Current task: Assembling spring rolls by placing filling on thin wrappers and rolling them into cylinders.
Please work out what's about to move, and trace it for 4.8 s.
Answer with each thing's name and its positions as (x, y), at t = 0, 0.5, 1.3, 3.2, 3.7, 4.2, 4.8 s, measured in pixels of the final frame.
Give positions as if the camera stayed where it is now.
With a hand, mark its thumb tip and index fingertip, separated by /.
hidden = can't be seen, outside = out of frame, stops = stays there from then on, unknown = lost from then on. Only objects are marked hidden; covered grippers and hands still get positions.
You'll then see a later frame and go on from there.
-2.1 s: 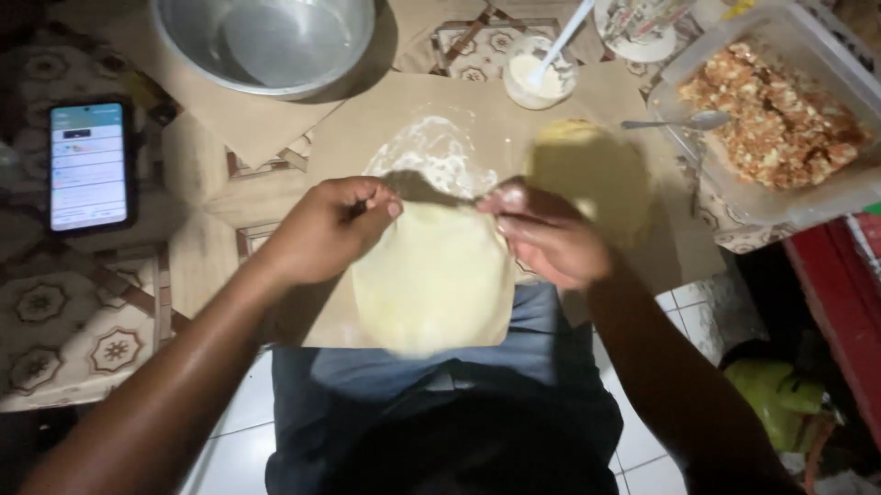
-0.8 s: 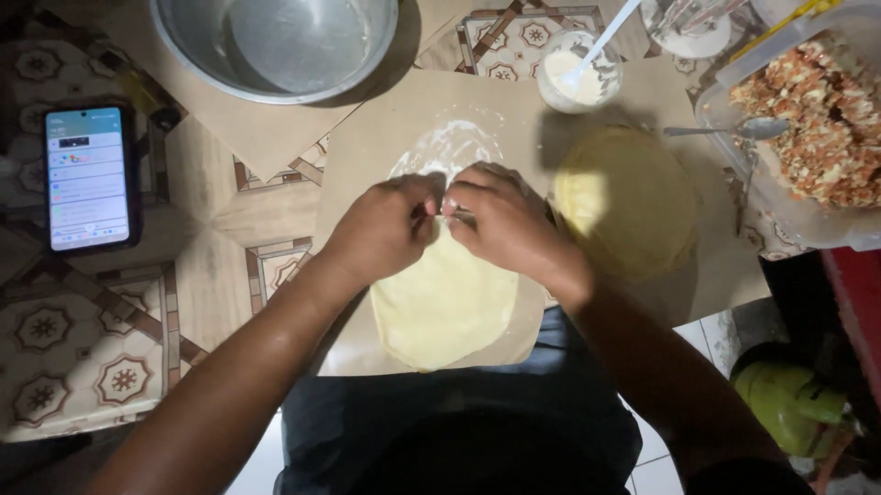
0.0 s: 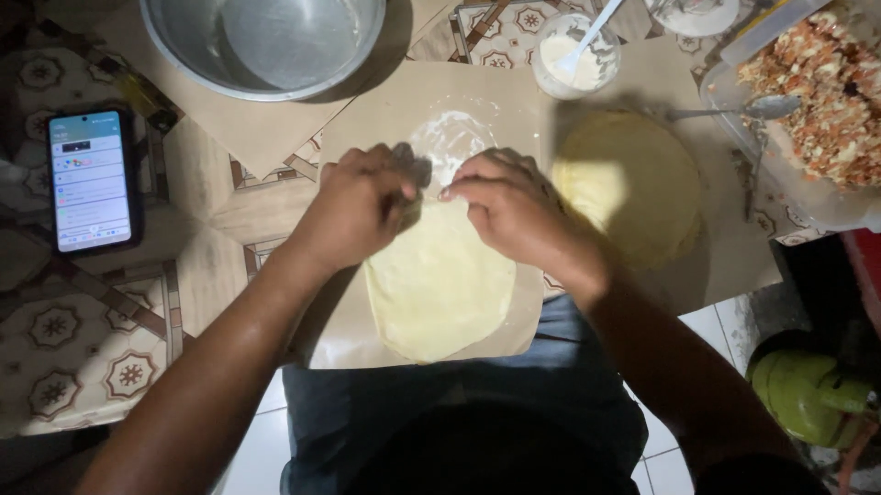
thin yellow spring roll wrapper: (440, 281) (452, 249) stops
metal spoon: (743, 110) (743, 110) (743, 110) hidden (439, 201) (349, 173) (332, 247)
metal fork: (753, 176) (753, 176) hidden hidden (723, 99) (704, 123) (479, 271)
left hand: (402, 207)/(409, 199) (332, 296)/(340, 253) (429, 182)/(394, 194) unknown
right hand: (474, 202)/(450, 201) (522, 347)/(515, 309) (644, 245)/(647, 233) (732, 113)/(759, 74) (732, 110)/(730, 108) (720, 154)/(710, 157) (516, 290)/(495, 277)

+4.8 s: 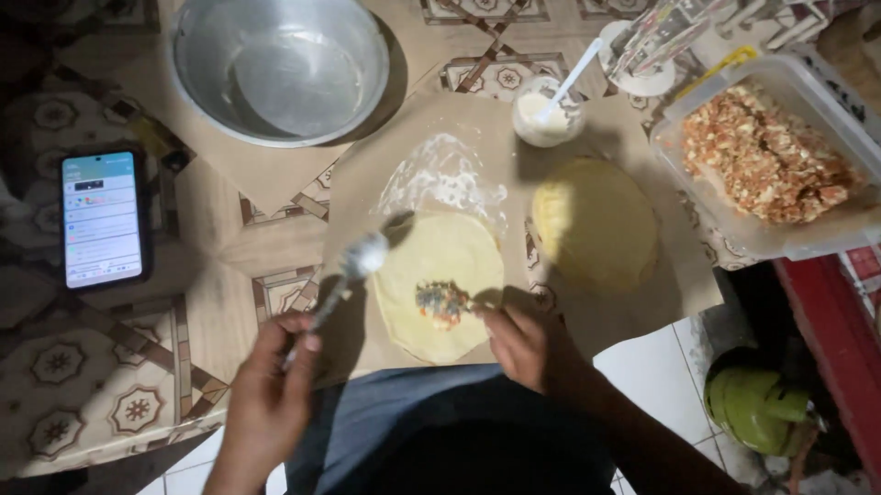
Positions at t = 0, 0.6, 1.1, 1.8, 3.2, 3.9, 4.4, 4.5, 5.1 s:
metal spoon: (339, 289) (397, 299) (406, 299) (408, 303) (411, 336) (413, 323) (385, 316) (397, 329) (339, 299)
metal fork: (465, 305) (481, 305) (469, 327) (471, 319) (499, 297) (472, 303) (471, 316) (483, 317) (475, 311)
left hand: (312, 341)/(317, 328) (360, 349)/(359, 339) (369, 343)/(381, 313) (366, 349)/(381, 318) (354, 381)/(372, 357) (370, 363)/(383, 339) (332, 359)/(345, 337) (353, 369)/(362, 355) (285, 349)/(296, 322)
right hand: (498, 322)/(479, 310) (526, 339)/(503, 319) (517, 346)/(499, 330) (523, 348)/(503, 325) (533, 320)/(517, 299) (500, 322)/(496, 306) (517, 335)/(502, 320) (526, 336)/(513, 322) (513, 335)/(503, 317)

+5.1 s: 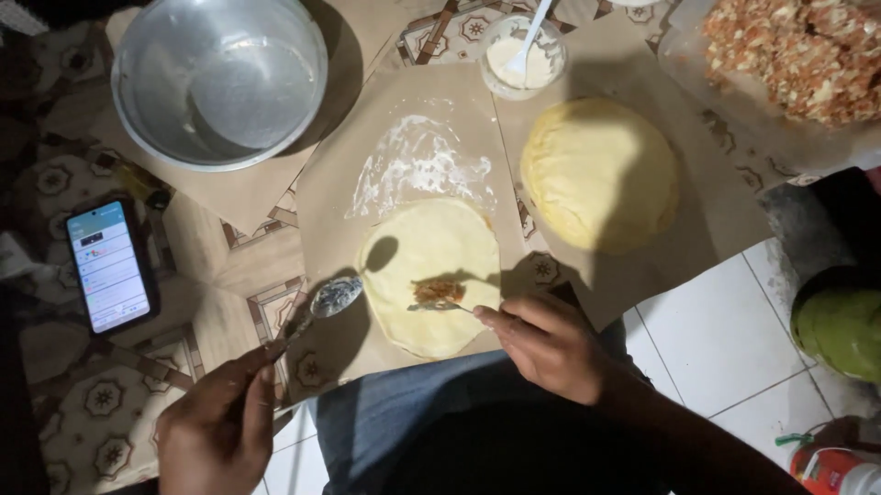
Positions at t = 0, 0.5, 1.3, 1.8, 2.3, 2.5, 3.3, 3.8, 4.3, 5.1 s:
thin yellow spring roll wrapper: (429, 276) (429, 276) (429, 276) (429, 276) (449, 314) (437, 315) (414, 288) (407, 271) (405, 261) (436, 284)
metal spoon: (311, 316) (339, 326) (676, 66) (655, 62) stops
metal fork: (452, 307) (448, 305) (763, 111) (723, 129) stops
left hand: (262, 375)/(272, 346) (291, 381)/(297, 355) (648, 72)/(655, 81) (586, 54)/(577, 29) (481, 284)/(513, 289) (486, 275)/(506, 281) (431, 272)/(443, 282) (348, 274)/(367, 269) (351, 286)/(366, 273) (424, 249)/(449, 237)
right hand: (497, 326)/(479, 311) (498, 323)/(477, 306) (761, 145)/(764, 121) (686, 266)/(701, 225) (520, 326)/(507, 309) (496, 333)/(488, 301) (439, 358)/(428, 327) (390, 358)/(394, 349) (386, 344)/(381, 342) (450, 366)/(432, 333)

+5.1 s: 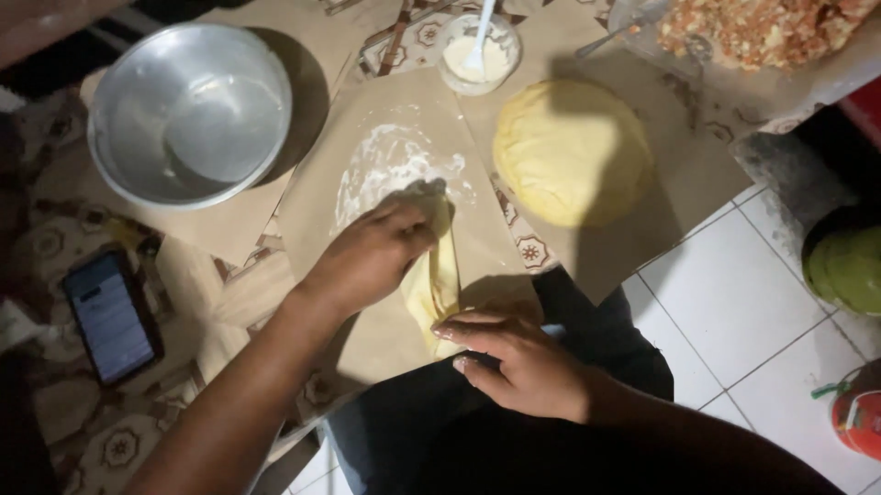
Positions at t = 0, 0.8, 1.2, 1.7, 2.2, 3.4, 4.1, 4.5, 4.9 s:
left hand: (416, 249)/(438, 234) (319, 170)/(340, 150) (349, 210)/(360, 192) (353, 234)/(364, 232) (355, 235)/(373, 231) (308, 218)/(323, 192) stops
right hand: (457, 360)/(434, 330) (471, 282)/(467, 278) (423, 257)/(429, 255) (445, 243)/(445, 239) (455, 243)/(459, 239) (501, 135)/(486, 98) (487, 225)/(435, 232) (486, 194)/(450, 187) (434, 225)/(406, 228)

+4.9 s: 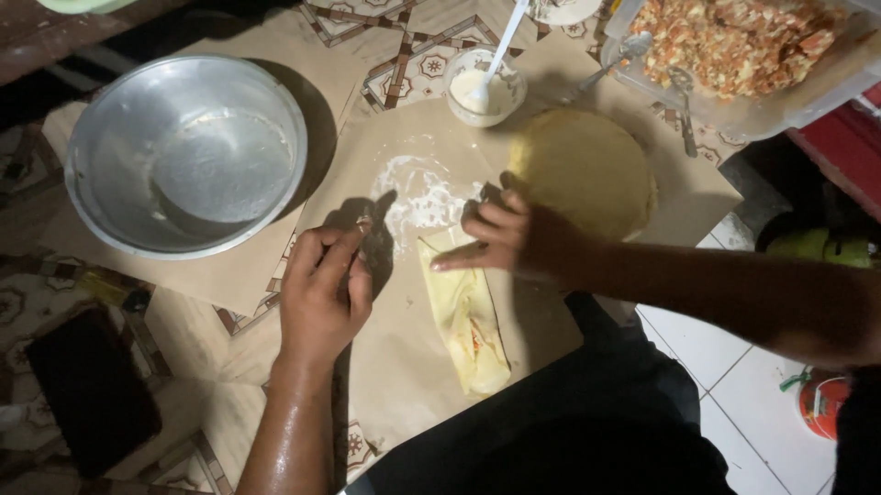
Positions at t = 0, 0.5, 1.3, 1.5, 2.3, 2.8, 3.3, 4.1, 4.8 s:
thin yellow spring roll wrapper: (464, 312) (464, 312) (464, 312) (464, 312) (464, 312) (467, 311) (464, 293) (461, 297) (460, 285)
left hand: (351, 254)/(366, 233) (354, 254)/(365, 230) (343, 253)/(354, 226) (348, 251)/(357, 225) (419, 343)/(428, 325) (475, 388)/(476, 369) (450, 327)/(443, 327) (467, 340)/(462, 309) (476, 324)/(461, 301)
right hand: (460, 252)/(436, 257) (447, 250)/(423, 249) (459, 162)/(425, 144) (486, 193)/(460, 184) (524, 322)/(514, 315) (510, 355)/(513, 352) (507, 309)/(515, 316) (481, 338)/(482, 305) (492, 321)/(484, 303)

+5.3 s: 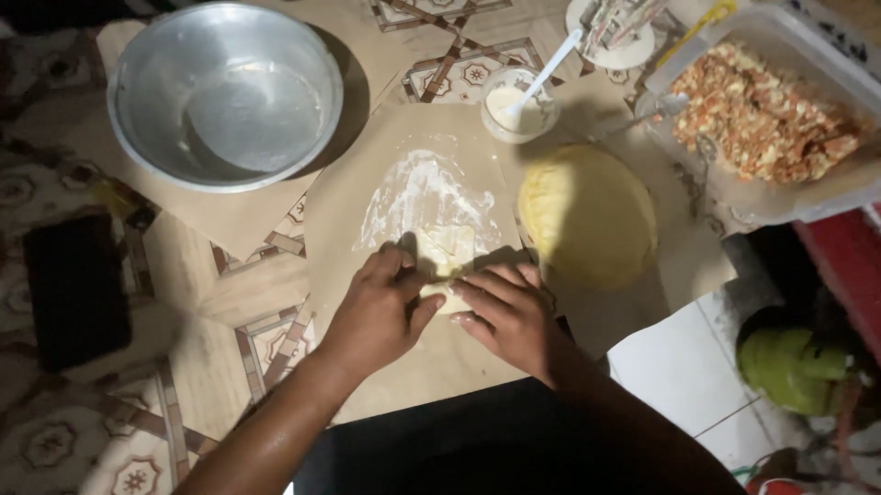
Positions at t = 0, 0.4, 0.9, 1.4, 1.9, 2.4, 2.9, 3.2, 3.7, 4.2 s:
thin yellow spring roll wrapper: (443, 279) (449, 283) (455, 281) (449, 271) (446, 273) (440, 253) (447, 249) (438, 239) (448, 215) (447, 210)
left hand: (443, 301)/(435, 279) (447, 317)/(452, 290) (452, 299)/(456, 267) (447, 280)/(451, 248) (446, 288)/(449, 256) (446, 265)/(449, 238) (438, 259)/(441, 239) (430, 249)/(442, 220) (376, 203)/(384, 178) (434, 244)/(382, 163)
right hand: (453, 313)/(448, 290) (451, 323)/(454, 303) (457, 299)/(455, 272) (451, 285)/(447, 259) (449, 284)/(448, 270) (455, 263)/(449, 255) (461, 263)/(450, 237) (453, 257)/(441, 237) (461, 244)/(449, 212) (463, 205)/(443, 185)

